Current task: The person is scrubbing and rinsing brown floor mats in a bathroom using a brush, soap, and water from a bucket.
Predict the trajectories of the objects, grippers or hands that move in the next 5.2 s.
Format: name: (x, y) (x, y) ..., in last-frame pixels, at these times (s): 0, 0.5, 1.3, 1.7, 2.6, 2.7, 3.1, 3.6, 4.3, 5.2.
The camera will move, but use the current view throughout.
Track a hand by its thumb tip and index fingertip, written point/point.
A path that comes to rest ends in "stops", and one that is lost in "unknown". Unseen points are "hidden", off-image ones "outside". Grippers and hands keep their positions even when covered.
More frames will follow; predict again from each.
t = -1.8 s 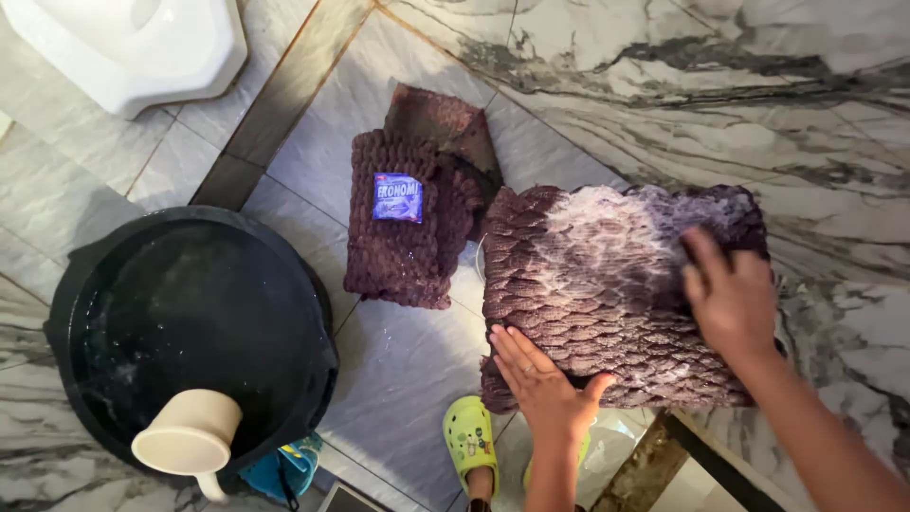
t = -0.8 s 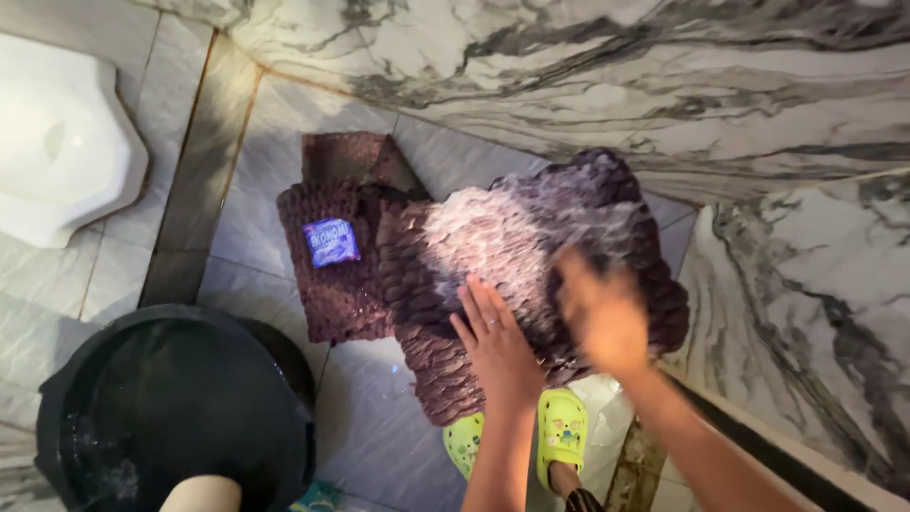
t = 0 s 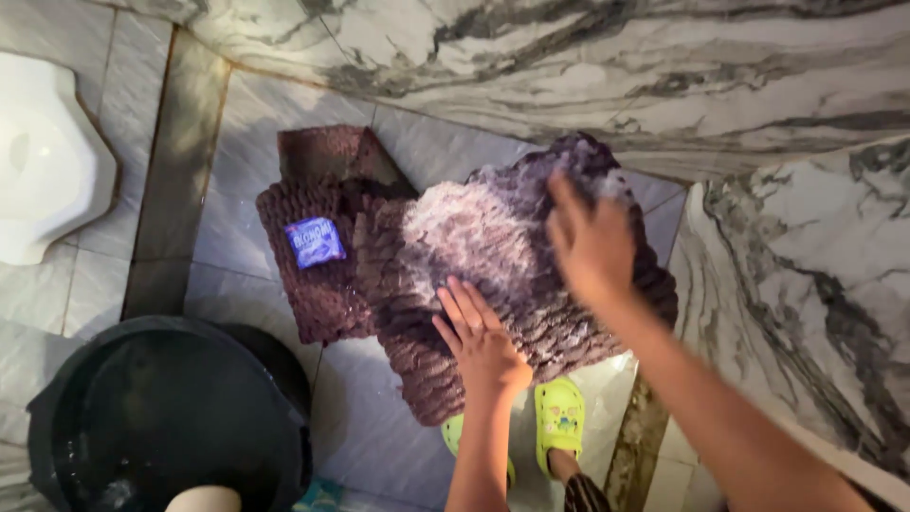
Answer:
soapy brown woven floor mat: (512, 273) (518, 279) (518, 278) (508, 276) (521, 264) (518, 266) (520, 263) (522, 271) (545, 269) (542, 257)
black scrub brush: (572, 203) (501, 219) (525, 260) (530, 252) (485, 291) (504, 215) (636, 176) (671, 220) (598, 249) (462, 224)
left hand: (521, 346)/(461, 285) (511, 360)/(464, 286) (521, 354)/(468, 287) (518, 350)/(466, 284) (530, 345)/(432, 324) (530, 343)/(431, 323) (466, 334)/(387, 338) (443, 324)/(397, 327) (509, 334)/(404, 329) (502, 330)/(445, 337)
right hand: (551, 208)/(566, 203) (515, 196)/(520, 167) (511, 284)/(497, 245) (523, 264)/(517, 227) (473, 267)/(508, 269) (489, 249)/(512, 238) (610, 199)/(654, 188) (638, 241)/(678, 230) (564, 281)/(617, 237) (454, 264)/(438, 226)

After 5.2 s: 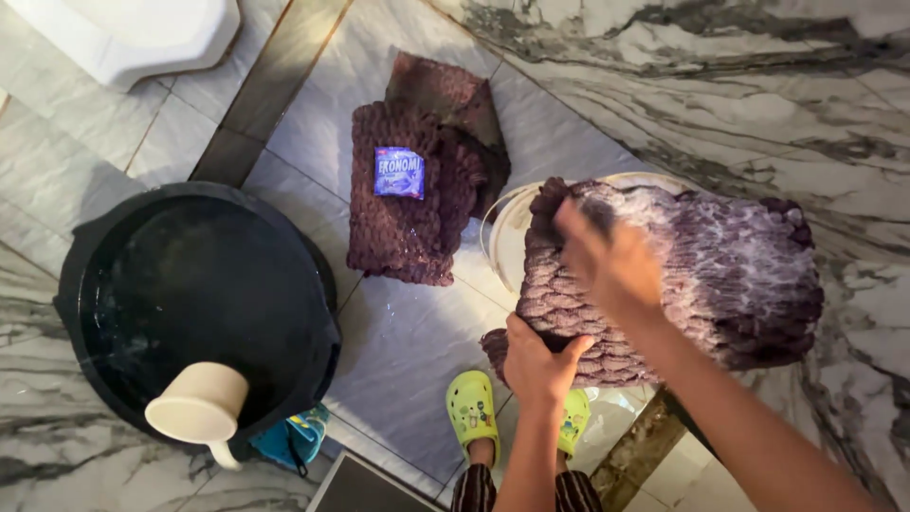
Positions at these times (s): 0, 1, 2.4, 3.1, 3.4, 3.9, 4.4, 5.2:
black scrub brush: (593, 219) (566, 200) (674, 187) (633, 222) (572, 276) (560, 185) (560, 165) (675, 225)
left hand: (593, 338)/(526, 323) (596, 341)/(530, 323) (595, 336)/(529, 322) (594, 335)/(528, 323) (595, 335)/(531, 316) (573, 349)/(534, 326) stops
right hand: (568, 256)/(566, 211) (547, 235)/(554, 208) (653, 204)/(666, 163) (608, 234)/(612, 212) (549, 274)/(572, 285) (552, 211)/(543, 178) (543, 203)/(567, 178) (653, 234)/(686, 219)

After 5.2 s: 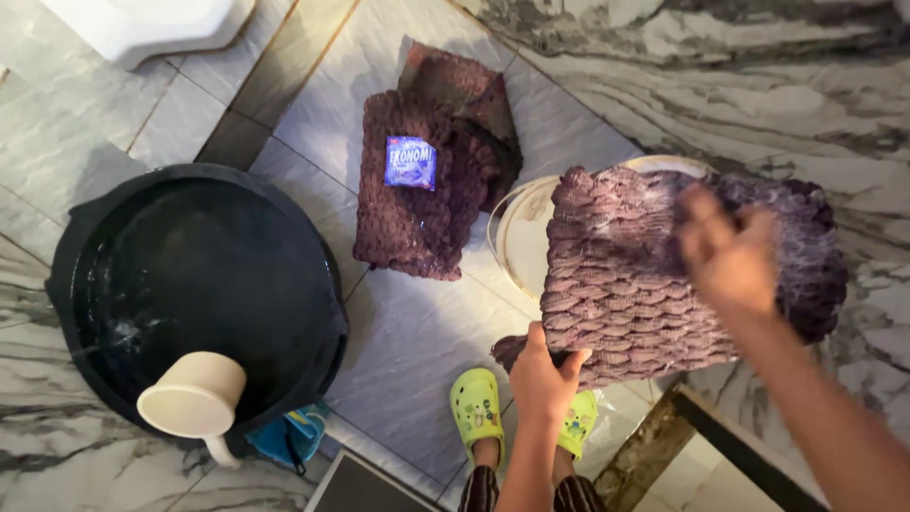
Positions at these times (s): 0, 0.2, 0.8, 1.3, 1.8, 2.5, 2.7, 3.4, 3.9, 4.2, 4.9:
soapy brown woven floor mat: (687, 273) (683, 270) (668, 275) (667, 265) (680, 275) stops
black scrub brush: (701, 220) (634, 261) (614, 305) (638, 279) (655, 291) stops
cream plastic water dipper: (192, 397) (192, 397) (192, 397) (192, 397) (192, 397) (192, 397) (167, 368) (240, 310) (234, 286) (248, 299) (574, 161)
left hand: (586, 350)/(546, 333) (587, 349)/(547, 332) (583, 349)/(535, 322) (586, 344)/(544, 328) (507, 358)/(478, 338) (222, 443)/(220, 434) (211, 443)/(210, 434) (248, 412)/(250, 402) (282, 375)/(282, 366) (326, 373)/(327, 362) (554, 250)/(570, 266)
right hand: (676, 231)/(708, 218) (631, 275)/(680, 250) (588, 328)/(593, 292) (614, 303)/(618, 265) (514, 347)/(516, 301) (208, 392)/(248, 383) (208, 374)/(243, 368) (296, 332)/(308, 328) (289, 305)/(303, 315) (308, 333)/(328, 346) (563, 267)/(563, 257)

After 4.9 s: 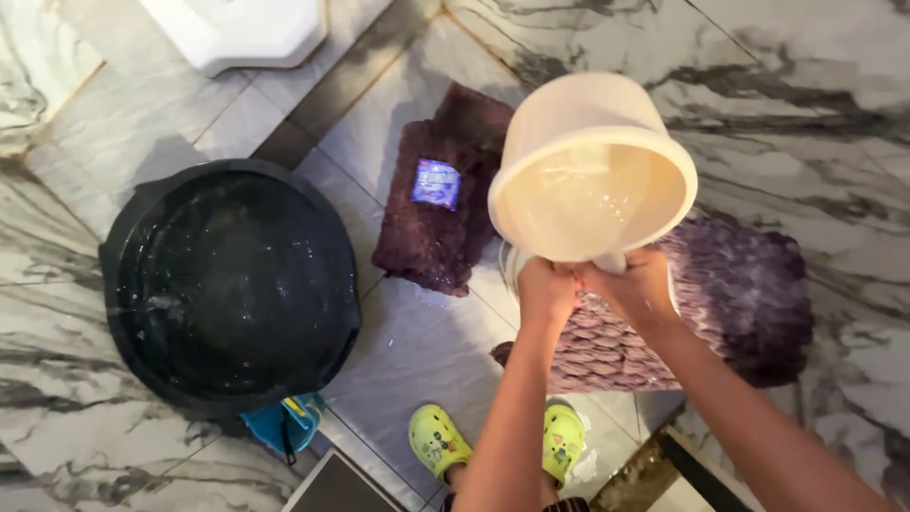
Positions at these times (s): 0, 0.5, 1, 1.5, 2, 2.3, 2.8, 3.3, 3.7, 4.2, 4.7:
soapy brown woven floor mat: (675, 306) (675, 306) (675, 306) (675, 306) (675, 306) (675, 306) (675, 306) (675, 306) (664, 328) (672, 343) (673, 339)
black scrub brush: (651, 299) (651, 299) (651, 299) (651, 299) (651, 299) (651, 299) (651, 299) (651, 299) (676, 309) (647, 297) (654, 250)
cream plastic water dipper: (591, 171) (664, 141) (665, 172) (448, 224) (311, 320) (316, 324) (312, 334) (308, 318) stops
left hand: (567, 254)/(579, 271) (593, 240)/(582, 252) (582, 257)/(577, 251) (465, 289)/(463, 279) (379, 363)/(382, 355) (379, 366)/(385, 358) (368, 361)/(372, 352) (436, 337)/(438, 328) (611, 372)/(546, 332) (609, 372)/(546, 333) (607, 372)/(544, 343)
right hand: (574, 263)/(575, 256) (601, 244)/(607, 233) (599, 254)/(610, 242) (482, 292)/(495, 291) (368, 324)/(386, 335) (369, 329)/(385, 331) (362, 338)/(386, 312) (482, 299)/(494, 272) (650, 321)/(705, 285) (624, 286)/(641, 313) (609, 265)/(639, 287)

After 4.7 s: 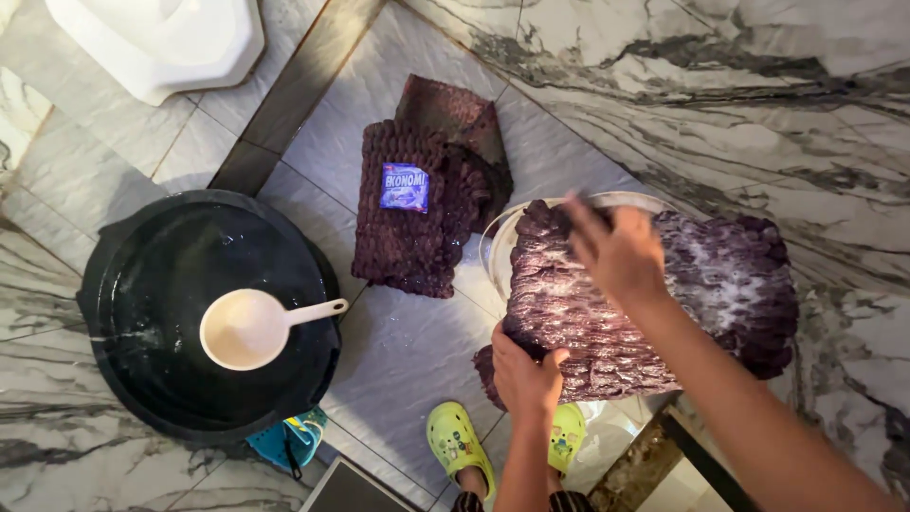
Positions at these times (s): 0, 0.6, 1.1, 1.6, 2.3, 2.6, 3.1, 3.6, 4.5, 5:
soapy brown woven floor mat: (647, 299) (645, 292) (641, 297) (638, 299) (626, 298) (620, 303) (611, 307) (610, 307) (555, 302) (577, 312)
black scrub brush: (597, 220) (515, 272) (535, 301) (547, 227) (540, 290) (692, 258) (664, 276) (813, 279) (685, 224) (656, 304)
left hand: (564, 350)/(499, 325) (552, 347)/(498, 328) (552, 344)/(497, 328) (556, 349)/(491, 326) (544, 351)/(488, 326) (551, 355)/(491, 335) (546, 353)/(488, 333) (597, 295)/(499, 246) (506, 334)/(435, 331) (625, 348)/(596, 256)
right hand: (551, 242)/(588, 260) (511, 283)/(492, 257) (521, 321)/(531, 290) (532, 251)/(513, 223) (525, 319)/(514, 284) (695, 245)/(688, 269) (643, 281)/(688, 270) (785, 275)/(818, 281) (672, 247)/(709, 210) (629, 308)/(642, 273)

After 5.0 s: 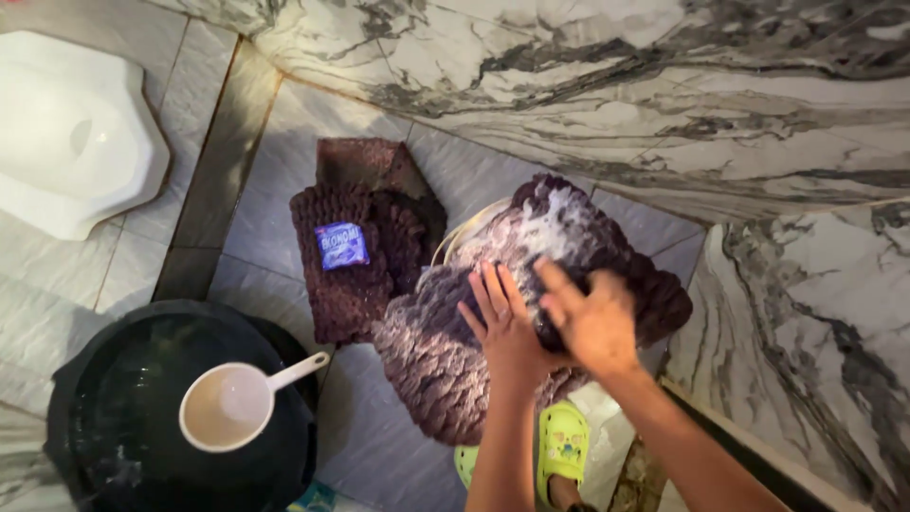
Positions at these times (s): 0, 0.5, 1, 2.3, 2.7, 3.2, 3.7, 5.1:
black scrub brush: (564, 289) (579, 217) (550, 164) (560, 208) (600, 212) (611, 236) (579, 305) (534, 166)
left hand: (559, 337)/(492, 265) (582, 364)/(491, 272) (581, 359)/(487, 269) (582, 359)/(488, 270) (579, 361)/(486, 272) (579, 362)/(486, 274) (571, 340)/(493, 264) (590, 349)/(494, 262)
right hand: (544, 301)/(541, 266) (549, 234)/(550, 199) (532, 173)/(538, 141) (534, 218)/(540, 183) (580, 213)/(594, 181) (590, 239)/(606, 206) (562, 302)/(567, 267) (513, 191)/(512, 156)

